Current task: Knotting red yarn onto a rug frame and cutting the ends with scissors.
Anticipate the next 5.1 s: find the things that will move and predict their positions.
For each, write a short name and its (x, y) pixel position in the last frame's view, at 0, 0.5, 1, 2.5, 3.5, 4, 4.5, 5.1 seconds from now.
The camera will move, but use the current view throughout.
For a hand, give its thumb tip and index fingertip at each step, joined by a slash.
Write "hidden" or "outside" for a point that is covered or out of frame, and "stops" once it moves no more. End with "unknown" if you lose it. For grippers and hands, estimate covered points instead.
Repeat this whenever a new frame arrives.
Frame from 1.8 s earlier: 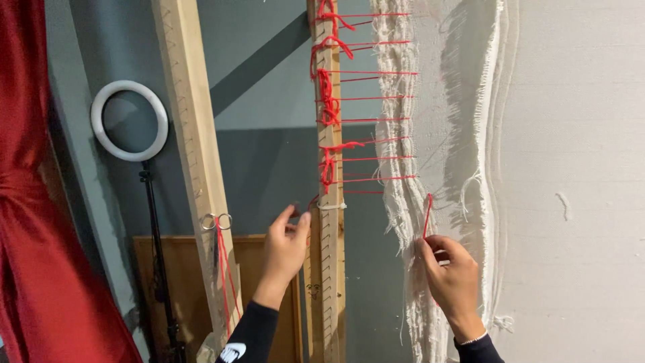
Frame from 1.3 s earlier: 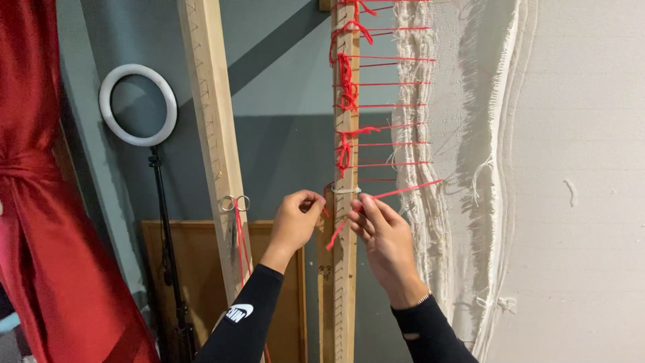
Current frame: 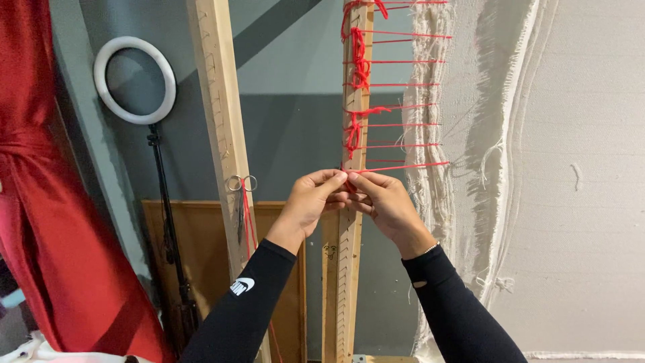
left hand: (340, 174)/(348, 178) (342, 175)/(346, 175) (348, 181)/(358, 177) (344, 173)/(325, 187) (332, 162)/(341, 179) (344, 147)/(333, 168) (326, 143)/(326, 167) (342, 144)/(329, 165)
right hand: (358, 174)/(347, 176) (359, 170)/(349, 169) (359, 168)/(350, 169) (372, 182)/(370, 184) (383, 169)/(372, 173) (389, 163)/(385, 169) (375, 164)/(368, 173) (390, 165)/(393, 177)

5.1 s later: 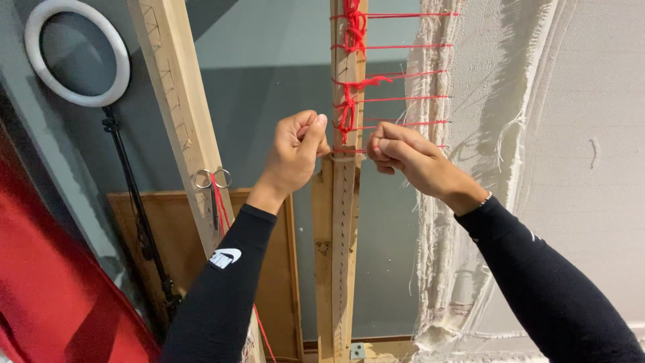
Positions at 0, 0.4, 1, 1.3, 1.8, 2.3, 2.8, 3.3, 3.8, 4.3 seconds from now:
red yarn strand: (349, 150) (350, 152) (349, 150) (351, 151) (348, 152) (349, 148) (349, 151) (347, 149) (380, 142) (349, 146)
left hand: (322, 117)/(307, 143) (323, 117)/(299, 140) (312, 115)/(292, 139) (312, 111)/(295, 138) (307, 109)/(296, 133) (308, 110)/(297, 136) (310, 111)/(300, 133) (308, 114)/(298, 133) (307, 112)/(301, 129) (325, 132)/(303, 153)
right hand: (380, 142)/(384, 156) (398, 141)/(400, 155) (397, 154)/(390, 161) (392, 166)/(390, 160) (371, 179)/(367, 185) (397, 156)/(390, 161) (380, 182)/(376, 189) (341, 194)/(337, 199) (333, 116)/(323, 123) (382, 138)/(381, 137)

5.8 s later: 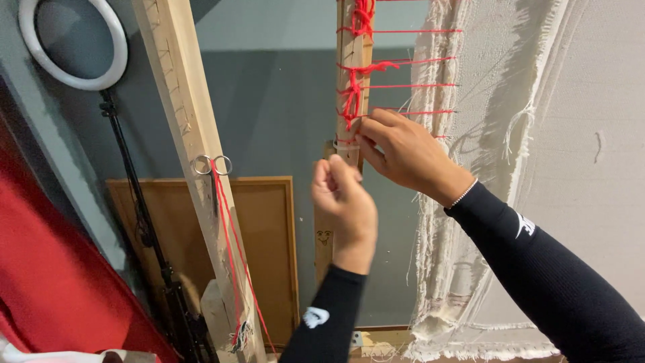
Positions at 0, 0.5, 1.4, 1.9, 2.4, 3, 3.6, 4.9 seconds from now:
red yarn strand: (348, 141) (351, 142) (356, 144) (363, 140) (364, 144) (363, 148) (355, 151) (333, 154)
left hand: (340, 154)/(348, 181) (310, 104)/(309, 119) (347, 145)/(314, 136) (350, 145)/(313, 132) (350, 146)/(312, 133) (349, 148)/(311, 137) (349, 149)/(314, 136) (342, 159)/(318, 139)
right hand: (361, 144)/(364, 137) (363, 142)/(367, 137) (366, 142)/(372, 138) (375, 144)/(379, 135) (387, 148)/(385, 141) (389, 162)/(383, 151) (333, 183)/(331, 182) (344, 152)/(345, 144)

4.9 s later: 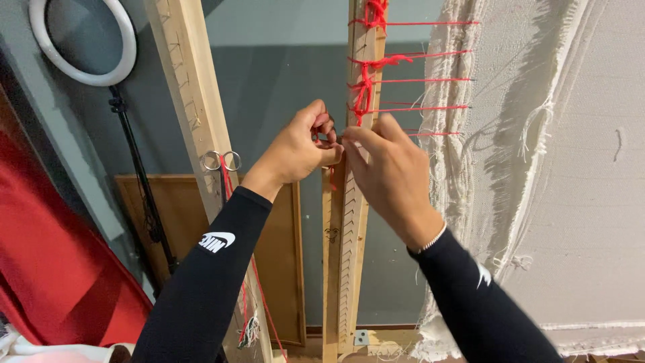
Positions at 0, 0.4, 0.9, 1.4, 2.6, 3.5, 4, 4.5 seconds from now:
red yarn strand: (336, 146) (334, 170) (322, 131) (345, 140) (372, 131) (374, 132) (371, 132) (362, 135)
left hand: (344, 151)/(320, 131) (348, 151)/(325, 128) (345, 150)/(333, 101) (337, 147)/(342, 130) (343, 149)/(354, 137) stops
right hand: (346, 144)/(348, 136) (345, 139)/(351, 140) (337, 150)/(334, 132) (334, 170)/(335, 157) (401, 115)/(407, 111) (401, 139)/(399, 134) (405, 145)/(400, 137) (357, 190)/(353, 180)

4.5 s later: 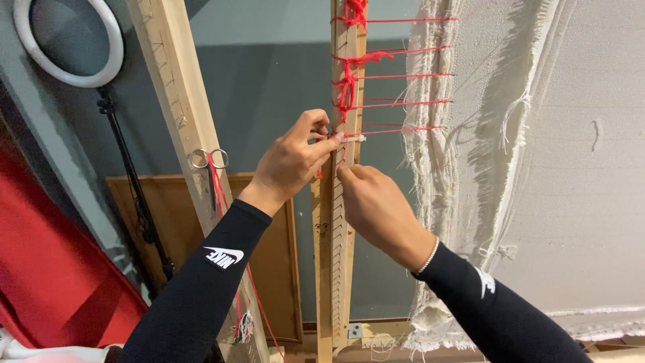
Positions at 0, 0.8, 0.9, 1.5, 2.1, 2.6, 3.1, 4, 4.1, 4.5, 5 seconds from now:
red yarn strand: (351, 134) (342, 139) (341, 138) (337, 140) (332, 148) (335, 148) (334, 143) (325, 149) (326, 147) stops
left hand: (337, 145)/(339, 139) (329, 144)/(327, 134) (328, 145)/(327, 133) (320, 147)/(323, 139) (324, 152)/(325, 153) (325, 154)/(327, 154) (327, 152)/(329, 156) (324, 145)/(329, 149) stops
right hand: (347, 190)/(342, 180) (321, 187)/(324, 182) (320, 188)/(322, 178) (318, 179)/(316, 175) (314, 173)/(306, 171) (327, 169)/(327, 161) (331, 165)/(331, 147) (335, 148)/(337, 138) (336, 149)/(336, 139) (336, 154)/(335, 140) (337, 159)/(336, 141)

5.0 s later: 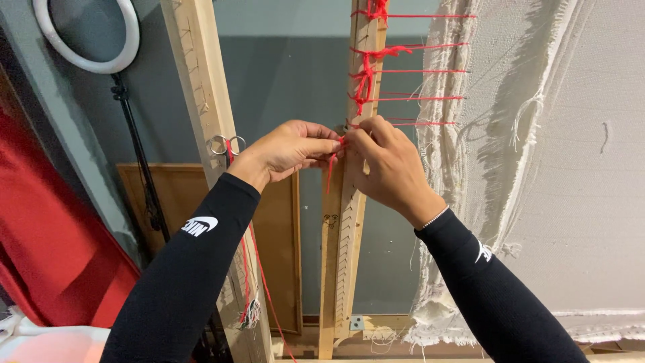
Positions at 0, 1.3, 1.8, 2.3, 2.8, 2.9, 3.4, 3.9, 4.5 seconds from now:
red yarn strand: (341, 142) (360, 127) (368, 124) (360, 131) (358, 130) (356, 130) (358, 142) (357, 151) (359, 146)
left hand: (336, 143)/(340, 144) (324, 139)/(327, 137) (325, 130)/(326, 130) (330, 136)/(331, 140) (326, 136)/(328, 140) (328, 144)/(330, 146) (353, 162)/(354, 162) (356, 150)/(352, 151) (351, 150)/(351, 152)
right hand: (347, 154)/(347, 136) (409, 125)/(407, 123) (416, 118)/(414, 116) (403, 123)/(400, 123) (396, 137)/(399, 125) (389, 150)/(393, 137) (374, 164)/(368, 170) (355, 174)/(352, 181) (364, 171)/(358, 178)

